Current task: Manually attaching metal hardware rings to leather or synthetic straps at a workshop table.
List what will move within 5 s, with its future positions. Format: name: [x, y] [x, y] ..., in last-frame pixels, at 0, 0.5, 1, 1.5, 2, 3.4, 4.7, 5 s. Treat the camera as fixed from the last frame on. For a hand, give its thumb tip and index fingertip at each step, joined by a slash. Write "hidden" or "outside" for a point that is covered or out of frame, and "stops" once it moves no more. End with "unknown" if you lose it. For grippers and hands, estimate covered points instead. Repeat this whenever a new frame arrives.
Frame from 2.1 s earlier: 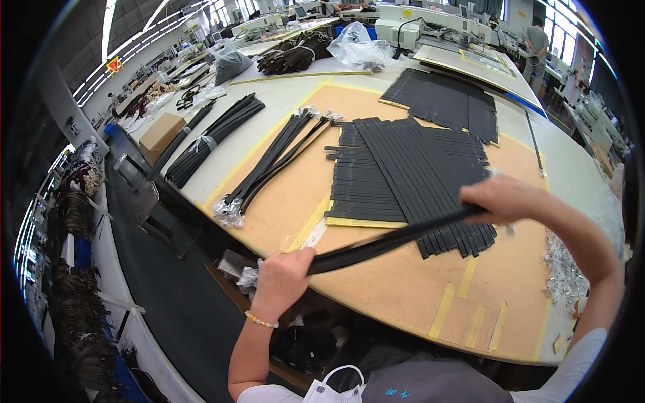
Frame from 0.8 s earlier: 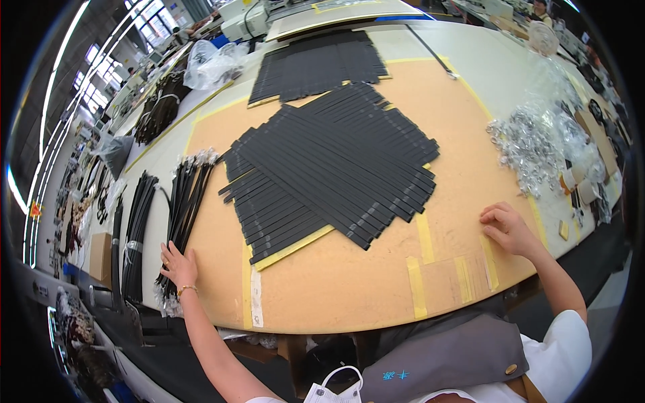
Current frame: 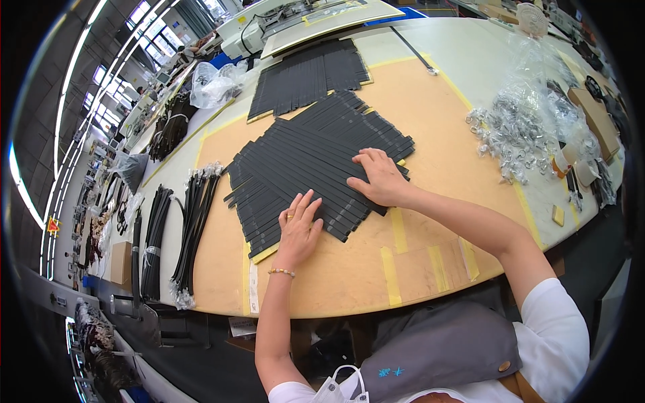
layer of flat black straps: [314, 169] [307, 174] [310, 171] [313, 175] [306, 179] [309, 181] [354, 207] [358, 195]
yellow-edged board loaded with black straps: [310, 166] [310, 166] [310, 166] [310, 166] [310, 166] [310, 166] [345, 195] [348, 184]
left hand: [320, 222]/[317, 200] [334, 196]/[326, 179] [343, 198]/[332, 179] [330, 185]/[319, 171] unknown
right hand: [352, 182]/[357, 159] [340, 172]/[343, 147] [326, 167]/[332, 143] unknown

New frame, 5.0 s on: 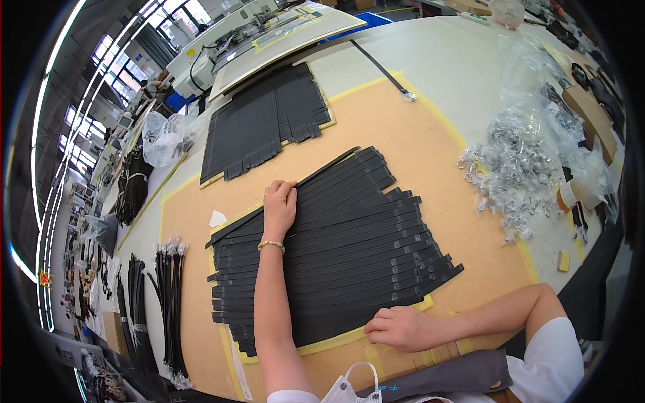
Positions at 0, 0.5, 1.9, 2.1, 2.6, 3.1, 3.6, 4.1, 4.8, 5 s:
layer of flat black straps: [333, 272] [336, 253] [334, 279] stops
yellow-edged board loaded with black straps: [321, 254] [324, 238] [321, 254] stops
single black strap: hidden hidden [347, 323] [330, 335] [347, 377] [379, 352] [377, 354] [373, 356] [362, 359] [359, 367]
silver metal ring clasp: hidden hidden hidden hidden hidden hidden hidden [498, 246] [485, 241] [490, 291]
left hand: [294, 188]/[295, 183] [297, 181]/[296, 173] [336, 331]/[330, 309] [340, 344]/[335, 324] [405, 352]/[404, 339] [442, 315]/[437, 304] [441, 319]/[438, 309] [438, 321]/[435, 310] [433, 319]/[429, 310] [432, 319]/[430, 309]
right hand: [383, 339]/[376, 336] [382, 322]/[379, 318] [432, 300]/[433, 294] [433, 299]/[438, 295] [436, 330]/[436, 324] [529, 175]/[541, 164] [549, 206]/[550, 193] [563, 251]/[566, 233] [476, 247]/[475, 233] [479, 293]/[474, 287]

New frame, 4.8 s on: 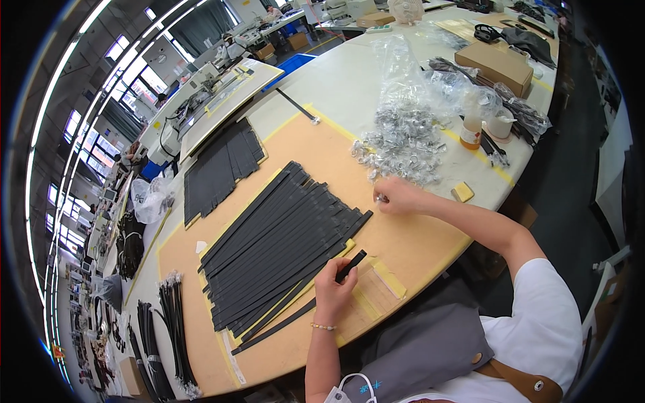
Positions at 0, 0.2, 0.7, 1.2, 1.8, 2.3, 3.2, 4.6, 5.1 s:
single black strap: [304, 309] [300, 314] [308, 313] [308, 313] [307, 315] [306, 315] [294, 305] [299, 295] [303, 300]
silver metal ring clasp: [381, 198] [373, 225] [376, 243] [369, 258] [368, 260] [364, 260] [346, 242] [346, 254] [360, 254]
left hand: [354, 268]/[347, 261] [349, 266]/[343, 257] [356, 270]/[350, 261] [351, 271]/[344, 263] [354, 271]/[347, 264] [353, 273]/[346, 264] [339, 257]/[332, 250] [351, 266]/[341, 260] [360, 271]/[354, 263]
right hand: [380, 207]/[377, 198] [372, 232]/[368, 229] [375, 249]/[371, 241] [371, 259]/[368, 256] [372, 257]/[365, 253] [365, 254]/[356, 254] [346, 232]/[341, 237] [353, 248]/[348, 253] [357, 267]/[359, 268]

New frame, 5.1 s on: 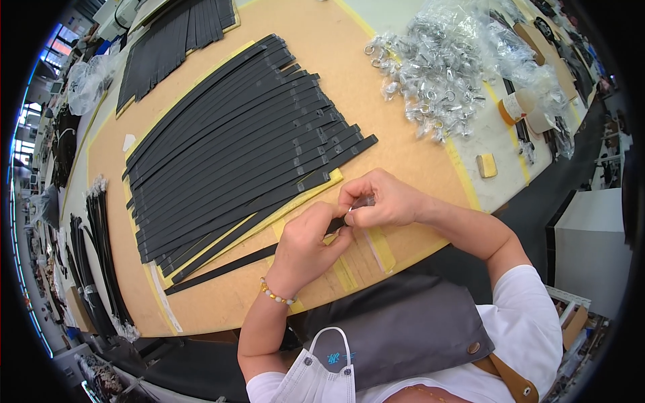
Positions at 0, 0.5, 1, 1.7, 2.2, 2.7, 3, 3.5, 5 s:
single black strap: [260, 255] [263, 255] [262, 254] [262, 255] [260, 259] [266, 264] [261, 272] [263, 266] [250, 271]
silver metal ring clasp: [359, 206] [359, 202] [359, 202] [358, 205] [358, 206] [360, 208] [357, 210] [361, 221] [358, 217]
left hand: [349, 226]/[344, 214] [342, 225]/[334, 214] [341, 226]/[335, 214] [341, 226]/[337, 211] [343, 227]/[340, 215] [340, 238]/[327, 217] [338, 238]/[328, 218] [340, 247]/[335, 223] [309, 209]/[305, 202]
right hand: [347, 220]/[347, 220] [345, 217]/[351, 218] [344, 218]/[354, 218] [348, 217]/[353, 216] [345, 225]/[359, 225] [353, 221]/[356, 234] [349, 222]/[355, 232] [342, 236]/[355, 239] [348, 232]/[356, 225]

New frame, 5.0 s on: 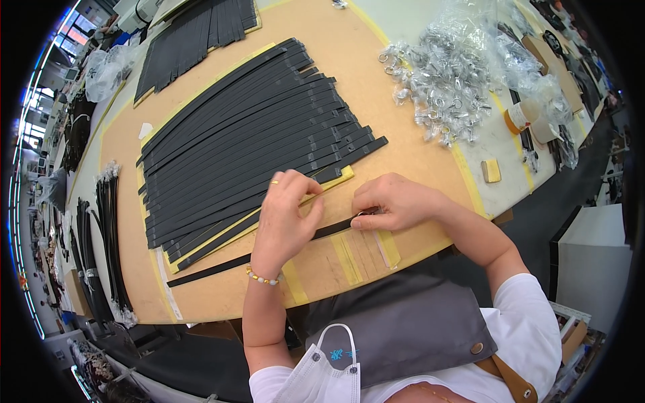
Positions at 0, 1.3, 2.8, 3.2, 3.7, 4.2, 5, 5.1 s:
single black strap: [252, 220] [240, 205] [279, 198] [291, 187] [299, 192] [296, 190] [264, 228] [265, 226]
silver metal ring clasp: hidden [390, 102] [340, 162] [342, 168] [338, 181] [335, 178] [357, 197] [358, 196]
left hand: [321, 203]/[318, 196] [314, 157]/[306, 151] [319, 171]/[315, 162] [321, 176]/[318, 168] [335, 185]/[331, 177] [331, 180]/[326, 172] [352, 207]/[348, 196] [352, 207]/[348, 195]
right hand: [357, 227]/[364, 222] [397, 106]/[398, 101] [348, 162]/[345, 155] [349, 163]/[342, 159] [346, 175]/[339, 167] [346, 175]/[334, 169] [374, 188]/[359, 186] [373, 189]/[358, 185]

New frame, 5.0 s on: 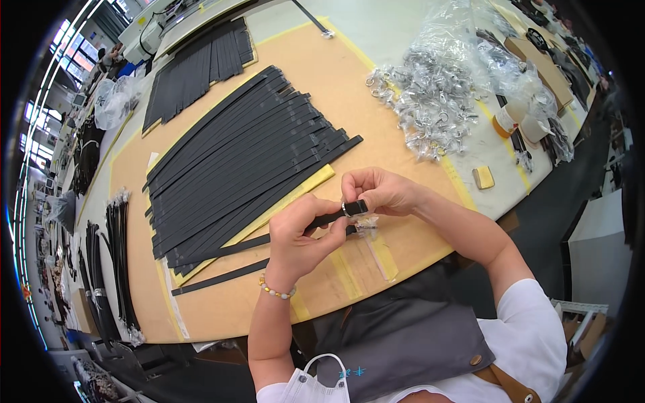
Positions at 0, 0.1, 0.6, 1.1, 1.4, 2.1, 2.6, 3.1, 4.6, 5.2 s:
single black strap: [262, 240] [264, 238] [270, 243] [270, 245] [270, 244] [271, 246] [271, 242] [273, 235] [253, 254] [244, 260]
silver metal ring clasp: [347, 209] [348, 207] [358, 199] [355, 199] [355, 198] [357, 198] [359, 198] [352, 203] [360, 197] [364, 204]
left hand: [343, 218]/[338, 207] [343, 218]/[338, 207] [352, 214]/[342, 203] [345, 218]/[337, 207] [346, 217]/[339, 206] [347, 213]/[339, 206] [348, 218]/[340, 207] [344, 218]/[339, 209] [354, 208]/[345, 208] [355, 218]/[347, 221]
right hand: [361, 198]/[349, 198] [360, 199]/[348, 198] [347, 211]/[346, 209] [347, 206]/[353, 211] [347, 206]/[354, 211] [345, 209]/[351, 211] [348, 206]/[357, 212] [347, 212]/[354, 219] [357, 200]/[360, 206] [359, 215]/[363, 214]

